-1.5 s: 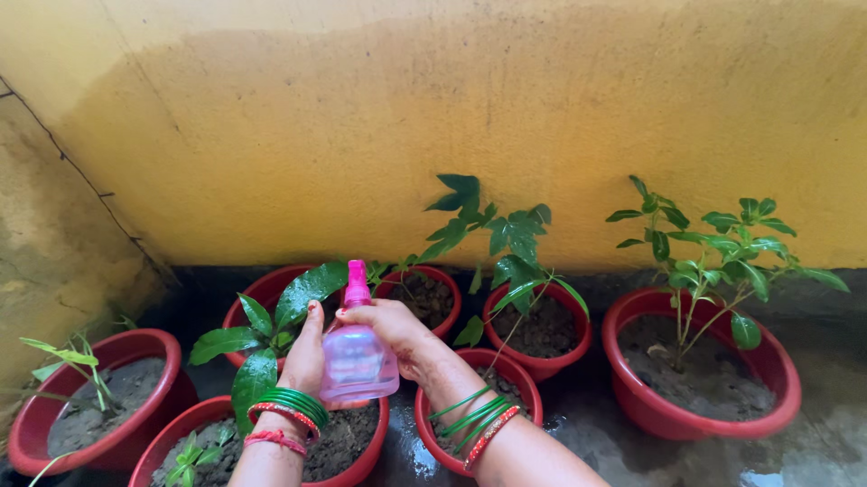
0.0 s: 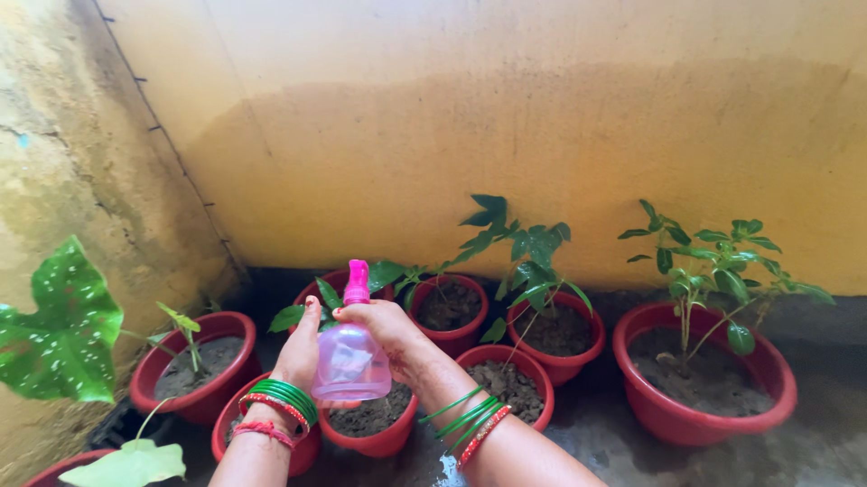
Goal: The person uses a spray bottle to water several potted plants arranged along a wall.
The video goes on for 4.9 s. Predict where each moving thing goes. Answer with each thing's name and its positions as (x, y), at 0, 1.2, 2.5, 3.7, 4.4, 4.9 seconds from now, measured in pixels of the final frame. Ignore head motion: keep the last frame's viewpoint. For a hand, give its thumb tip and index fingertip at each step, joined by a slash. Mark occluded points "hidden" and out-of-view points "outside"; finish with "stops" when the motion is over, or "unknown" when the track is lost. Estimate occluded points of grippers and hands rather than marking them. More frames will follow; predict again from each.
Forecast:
pink translucent spray bottle: (352, 349) (291, 385) (280, 414) (280, 410) (283, 444) (288, 456)
left hand: (310, 299)/(364, 340) (239, 336)/(307, 377) (227, 367)/(287, 399) (235, 363)/(291, 397) (241, 385)/(302, 427) (248, 397)/(305, 441)
right hand: (339, 312)/(341, 317) (273, 346)/(277, 356) (266, 375)/(268, 371) (262, 375)/(274, 363) (264, 404)/(273, 399) (268, 418)/(277, 411)

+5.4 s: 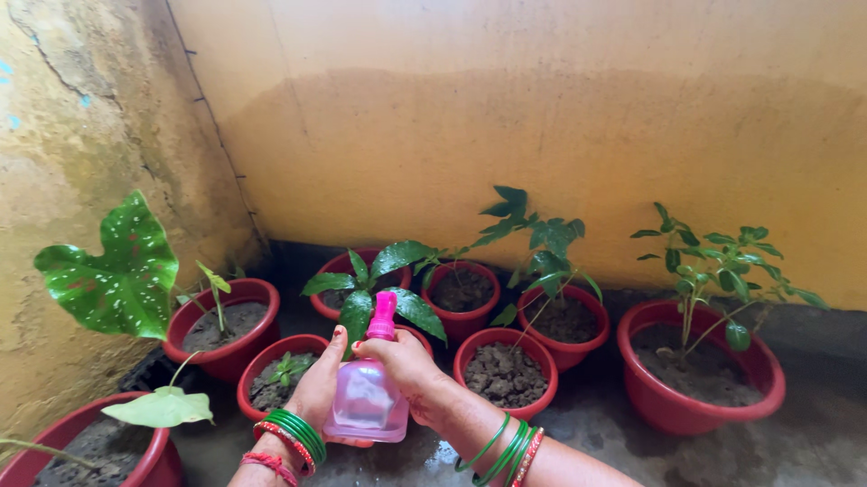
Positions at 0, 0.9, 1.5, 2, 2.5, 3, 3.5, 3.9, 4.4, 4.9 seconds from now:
pink translucent spray bottle: (371, 386) (393, 379) (382, 366) (350, 372) (327, 367) (326, 305) (356, 272) (368, 267) (377, 266) (371, 272)
left hand: (337, 330)/(384, 370) (363, 325)/(405, 370) (347, 317)/(390, 351) (314, 325)/(359, 364) (292, 323)/(331, 348) (284, 263)/(337, 292) (340, 235)/(366, 264) (361, 231)/(380, 260) (372, 230)/(387, 261) (364, 236)/(380, 266)
right hand: (359, 345)/(357, 348) (381, 341)/(380, 345) (369, 331)/(369, 328) (338, 337)/(337, 338) (315, 332)/(320, 324) (313, 271)/(316, 267) (352, 241)/(347, 242) (373, 236)/(365, 241) (386, 236)/(375, 242) (375, 244)/(368, 247)

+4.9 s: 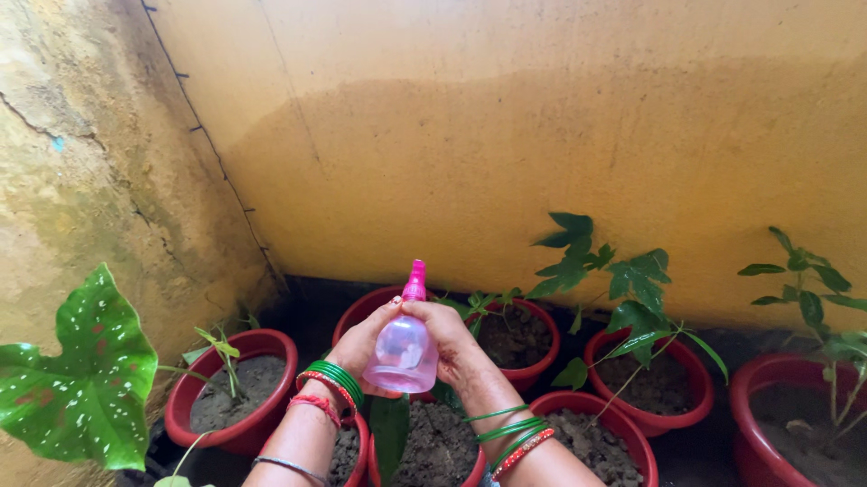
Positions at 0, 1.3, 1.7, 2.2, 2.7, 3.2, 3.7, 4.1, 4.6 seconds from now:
pink translucent spray bottle: (404, 344) (333, 405) (292, 481) outside outside outside outside outside outside
left hand: (392, 299)/(415, 334) (305, 355)/(350, 383) (239, 430)/(301, 463) outside outside outside outside outside outside
right hand: (407, 304)/(398, 306) (324, 357)/(317, 352) (269, 437)/(272, 434) outside outside outside outside outside outside

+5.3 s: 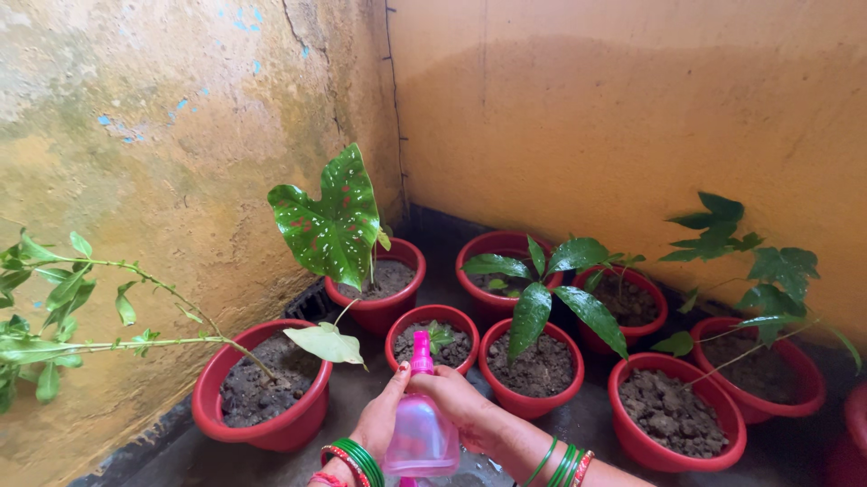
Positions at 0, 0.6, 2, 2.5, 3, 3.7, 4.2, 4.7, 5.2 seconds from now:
pink translucent spray bottle: (420, 422) (371, 360) (320, 337) (318, 344) (324, 351) (343, 350) (355, 347) (357, 360) (332, 377)
left hand: (400, 369)/(424, 399) (332, 311)/(370, 322) (262, 293)/(307, 300) (258, 300)/(301, 306) (268, 307)/(303, 311) (293, 301)/(338, 315) (311, 300)/(353, 309) (311, 312)/(351, 318) (281, 332)/(318, 335)
right hand: (408, 378)/(401, 386) (352, 323)/(347, 302) (293, 300)/(294, 257) (286, 307)/(292, 267) (295, 312)/(299, 285) (326, 307)/(333, 280) (335, 305)/(338, 274) (335, 319)/(335, 288) (301, 339)/(301, 320)

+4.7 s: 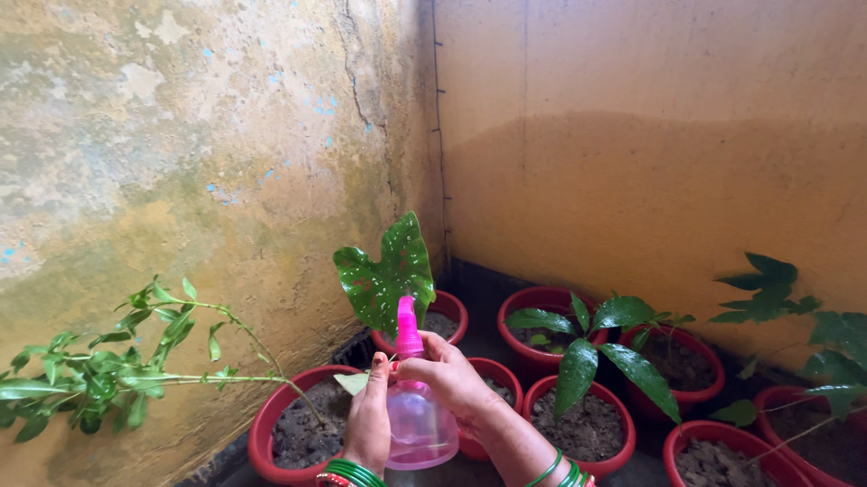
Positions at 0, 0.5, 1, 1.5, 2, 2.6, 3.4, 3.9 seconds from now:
pink translucent spray bottle: (415, 407) (391, 423) (388, 430) (395, 450) (367, 481) (366, 481) (384, 463) (371, 464)
left hand: (374, 359)/(407, 366) (347, 377)/(377, 381) (344, 382)/(381, 388) (356, 396)/(388, 419) (330, 428)/(362, 450) (327, 427)/(367, 452) (340, 409)/(376, 420) (324, 411)/(362, 423)
right hand: (398, 367)/(397, 338) (369, 385)/(366, 366) (366, 389)/(366, 371) (380, 409)/(379, 399) (353, 442)/(354, 440) (345, 441)/(346, 438) (363, 420)/(352, 416) (350, 424)/(344, 419)

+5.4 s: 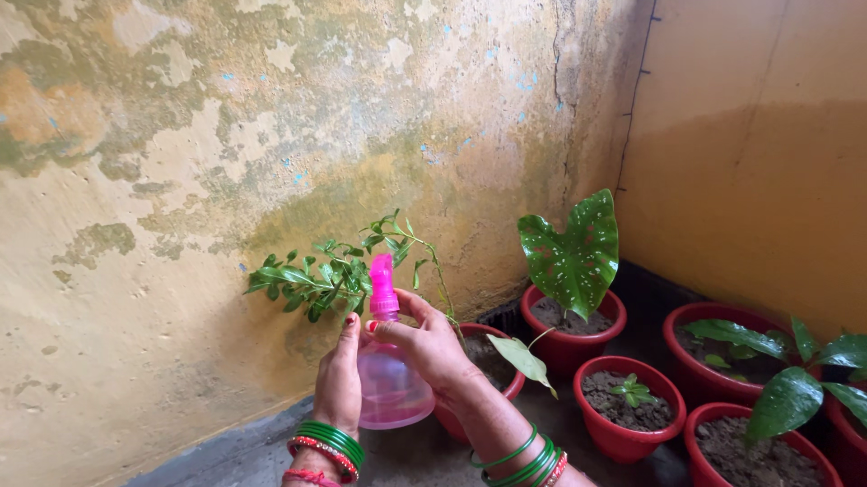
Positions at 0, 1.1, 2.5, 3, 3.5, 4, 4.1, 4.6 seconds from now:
pink translucent spray bottle: (390, 365) (367, 383) (411, 384) (351, 387) (347, 351) (363, 329) (367, 332) (386, 337)
left hand: (345, 319)/(381, 328) (319, 339)/(358, 345) (373, 334)/(407, 350) (303, 342)/(344, 352) (296, 305)/(343, 312) (312, 289)/(356, 292) (319, 290)/(365, 297) (341, 292)/(379, 300)
right hand: (378, 326)/(379, 296) (350, 348)/(358, 304) (399, 349)/(403, 312) (330, 353)/(336, 318) (326, 316)/(344, 272) (347, 296)/(361, 260) (351, 300)/(365, 262) (371, 301)/(373, 282)

